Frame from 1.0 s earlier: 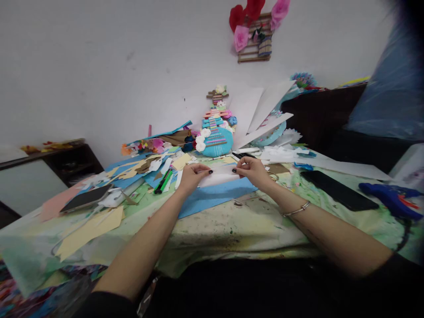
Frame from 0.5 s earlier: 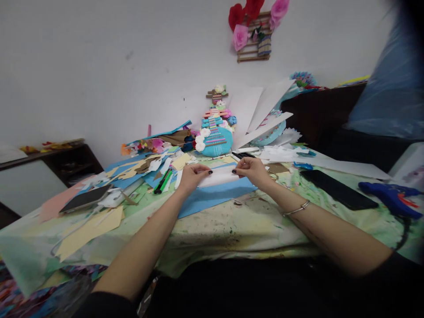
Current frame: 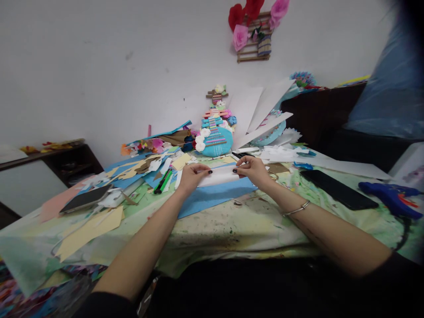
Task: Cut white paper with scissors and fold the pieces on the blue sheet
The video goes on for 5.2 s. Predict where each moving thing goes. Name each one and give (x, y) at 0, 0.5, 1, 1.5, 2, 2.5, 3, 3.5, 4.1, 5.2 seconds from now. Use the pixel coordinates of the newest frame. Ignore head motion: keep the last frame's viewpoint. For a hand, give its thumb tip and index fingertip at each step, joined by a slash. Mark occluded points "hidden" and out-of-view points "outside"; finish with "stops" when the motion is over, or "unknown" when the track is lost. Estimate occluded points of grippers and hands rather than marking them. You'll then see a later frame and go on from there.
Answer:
white paper strip: (221, 176) (221, 176) (221, 176) (222, 180) (222, 180) (221, 182) (221, 187) (221, 172) (221, 176) (228, 167)
left hand: (211, 171)/(210, 170) (212, 172)/(211, 171) (213, 173)/(212, 172) (217, 177)/(216, 173) (214, 175)/(217, 174) (217, 176)/(218, 175) (224, 180)/(221, 172) (220, 173)/(216, 164) (223, 177)/(218, 166) (223, 176)/(219, 174)
right hand: (231, 170)/(238, 168) (232, 170)/(238, 169) (234, 169)/(241, 168) (230, 171)/(238, 170) (230, 171)/(237, 170) (226, 174)/(227, 166) (226, 179)/(222, 180) (226, 170)/(227, 169) (222, 173)/(227, 175) (227, 166)/(234, 171)

